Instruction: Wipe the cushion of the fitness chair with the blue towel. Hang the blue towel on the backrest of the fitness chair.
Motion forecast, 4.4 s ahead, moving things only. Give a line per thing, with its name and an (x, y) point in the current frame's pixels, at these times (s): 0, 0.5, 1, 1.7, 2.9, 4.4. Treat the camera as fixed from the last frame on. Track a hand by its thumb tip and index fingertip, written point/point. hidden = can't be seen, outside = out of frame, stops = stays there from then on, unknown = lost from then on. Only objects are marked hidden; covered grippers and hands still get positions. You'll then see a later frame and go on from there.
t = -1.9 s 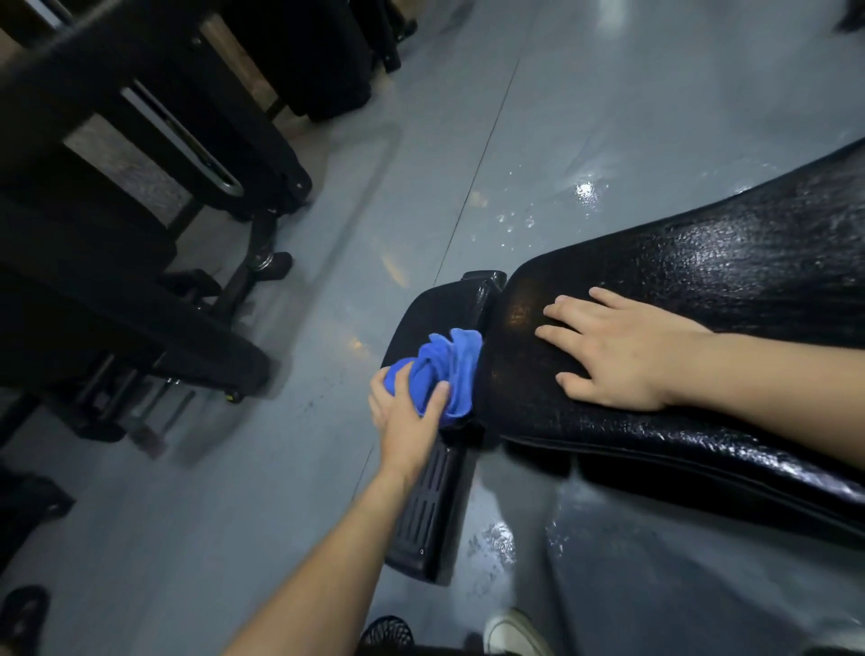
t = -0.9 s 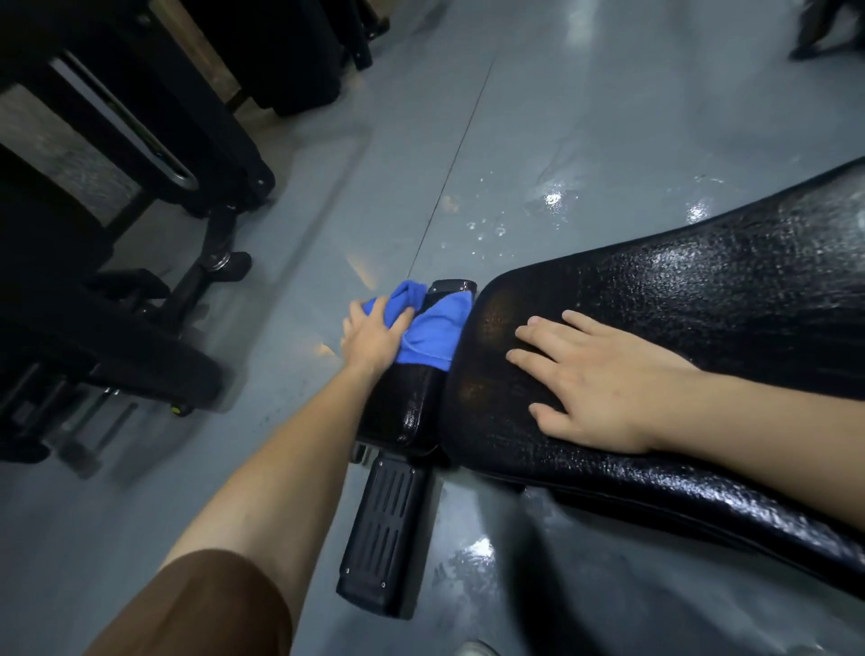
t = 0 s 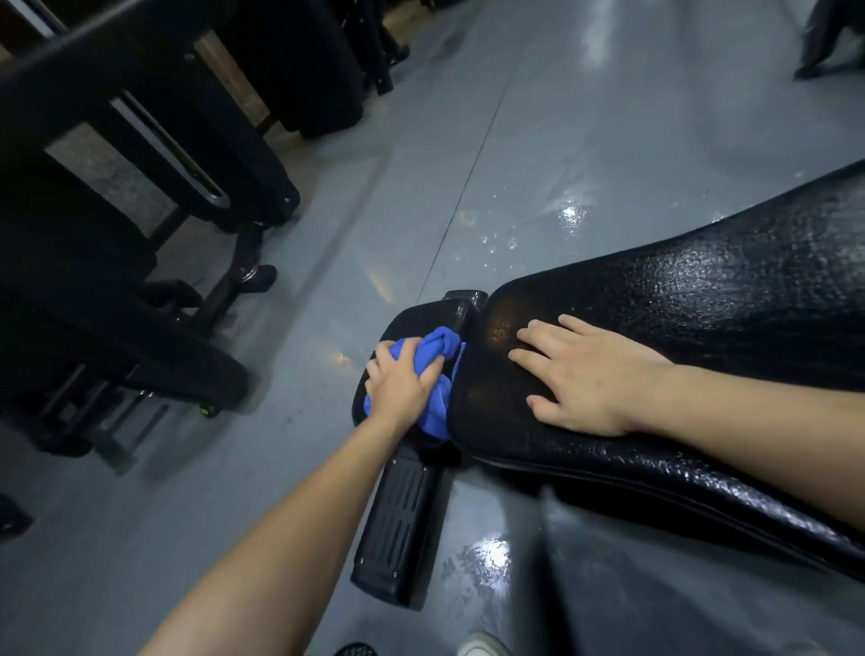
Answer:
blue towel: (430, 372) (450, 326) (421, 386) (554, 374) hidden hidden
left hand: (438, 357)/(422, 346) (457, 298)/(446, 291) (404, 387)/(396, 378) (605, 454)/(627, 358) unknown
right hand: (532, 394)/(509, 343) (525, 390)/(509, 344) (525, 396)/(511, 350) (667, 420)/(576, 377) unknown

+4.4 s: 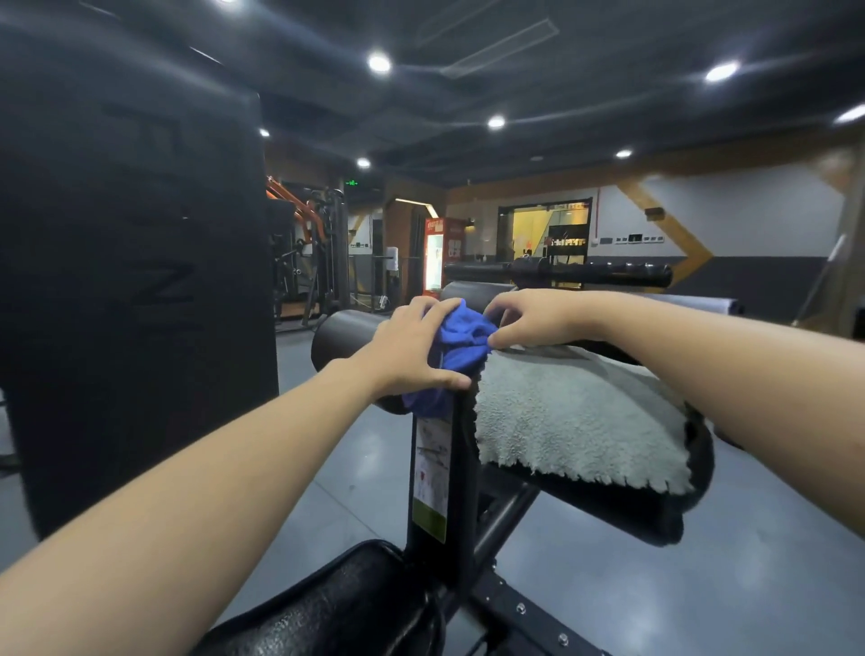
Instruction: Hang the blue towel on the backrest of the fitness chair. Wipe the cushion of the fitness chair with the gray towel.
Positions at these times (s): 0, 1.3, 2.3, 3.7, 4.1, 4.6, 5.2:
blue towel: (454, 349) (449, 367) (466, 345) stops
gray towel with zigzag edges: (581, 414) (578, 411) (400, 546) outside outside outside outside
left hand: (470, 381)/(458, 297) (487, 318)/(489, 302) (395, 441)/(407, 436) outside outside outside outside
right hand: (486, 343)/(482, 326) (526, 347)/(533, 346) (460, 475)/(465, 466) outside outside outside outside

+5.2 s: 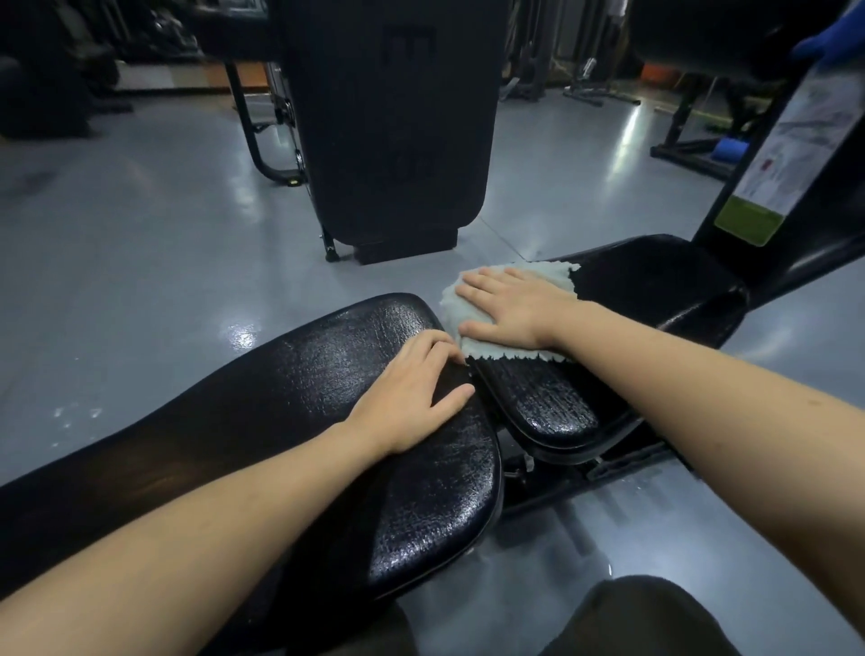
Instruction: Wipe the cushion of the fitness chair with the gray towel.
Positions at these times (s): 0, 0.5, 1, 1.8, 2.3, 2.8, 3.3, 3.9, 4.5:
gray towel with zigzag edges: (511, 311) (576, 403) (516, 336) (662, 286) (570, 398) (671, 315) (659, 280) (509, 329) (673, 328)
right hand: (461, 324)/(459, 282) (549, 452)/(535, 378) (470, 345)/(459, 303) (617, 272)/(627, 238) (521, 431)/(512, 356) (639, 305)/(628, 268) (623, 250)/(634, 226) (467, 343)/(458, 302) (642, 314)/(642, 277)

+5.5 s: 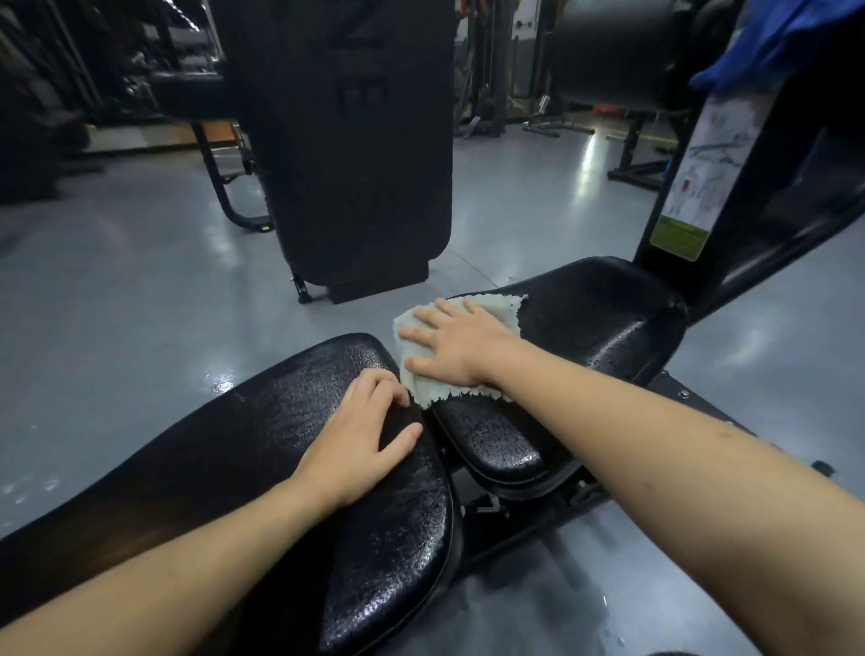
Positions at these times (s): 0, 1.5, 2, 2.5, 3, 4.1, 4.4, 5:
gray towel with zigzag edges: (457, 348) (486, 365) (483, 317) (588, 302) (597, 346) (465, 359) (461, 371) (391, 432)
left hand: (418, 426)/(408, 409) (422, 425)/(410, 408) (418, 428)/(408, 411) (421, 430)/(410, 413) (418, 427)/(406, 413) (418, 425)/(404, 409) (419, 425)/(403, 409) (339, 418)/(343, 398)
right hand: (407, 356)/(401, 322) (434, 381)/(424, 338) (450, 317)/(448, 294) (547, 286)/(554, 264) (549, 342)/(556, 301) (425, 351)/(414, 332) (428, 340)/(405, 327) (365, 415)/(340, 378)

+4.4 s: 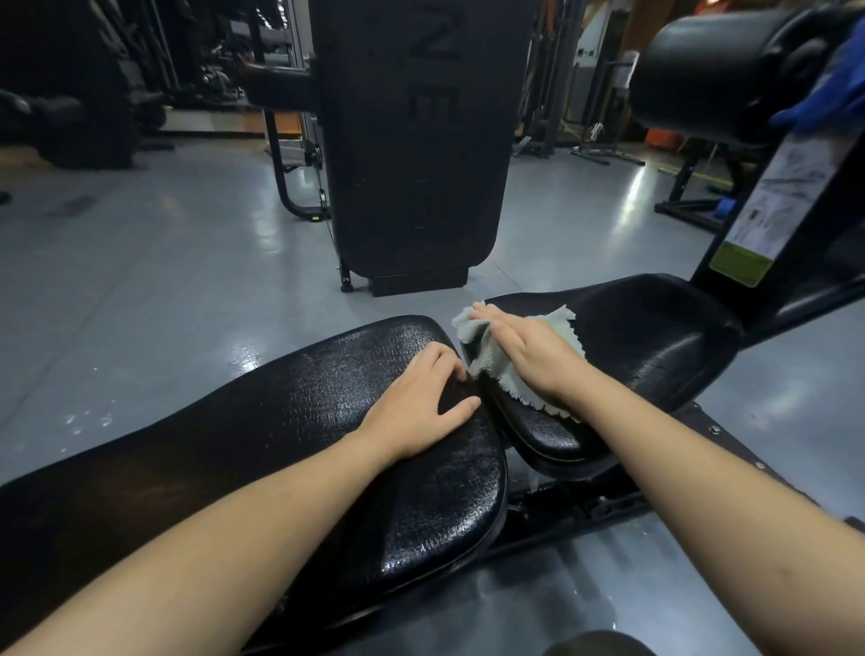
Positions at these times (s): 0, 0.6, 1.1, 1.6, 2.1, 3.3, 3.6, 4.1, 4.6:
gray towel with zigzag edges: (519, 357) (455, 399) (389, 444) (396, 460) (387, 393) (407, 497) (411, 410) (326, 372) (252, 404)
left hand: (479, 399)/(464, 383) (411, 379)/(415, 363) (329, 443)/(340, 413) (323, 459)/(331, 441) (302, 454)/(306, 425) (298, 483)/(306, 433) (287, 492)/(296, 440) (228, 531)/(234, 468) (201, 568)/(208, 503)
right hand: (494, 324)/(471, 312) (436, 379)/(415, 345) (384, 473)/(366, 413) (369, 475)/(351, 425) (351, 397)/(343, 360) (376, 544)/(359, 476) (376, 412)/(369, 366) (278, 380)/(291, 347) (218, 420)/(220, 384)

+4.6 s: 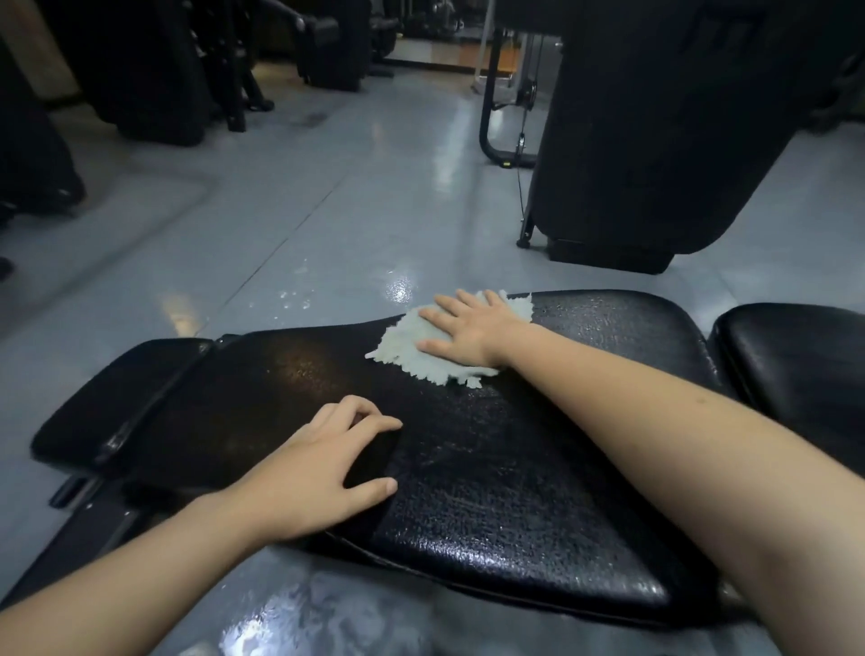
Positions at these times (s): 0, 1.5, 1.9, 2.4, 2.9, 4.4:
gray towel with zigzag edges: (449, 337) (447, 507) (381, 461) (553, 413) (547, 509) (387, 422)
left hand: (397, 482)/(407, 420) (349, 517)/(367, 435) (323, 506)/(330, 408) (324, 511)/(337, 425) (317, 516)/(335, 423) (263, 493)/(274, 425)
right hand: (419, 342)/(423, 306) (395, 547)/(384, 454) (332, 484)/(325, 416) (518, 430)/(508, 362) (494, 562)/(477, 444) (343, 459)/(340, 394)

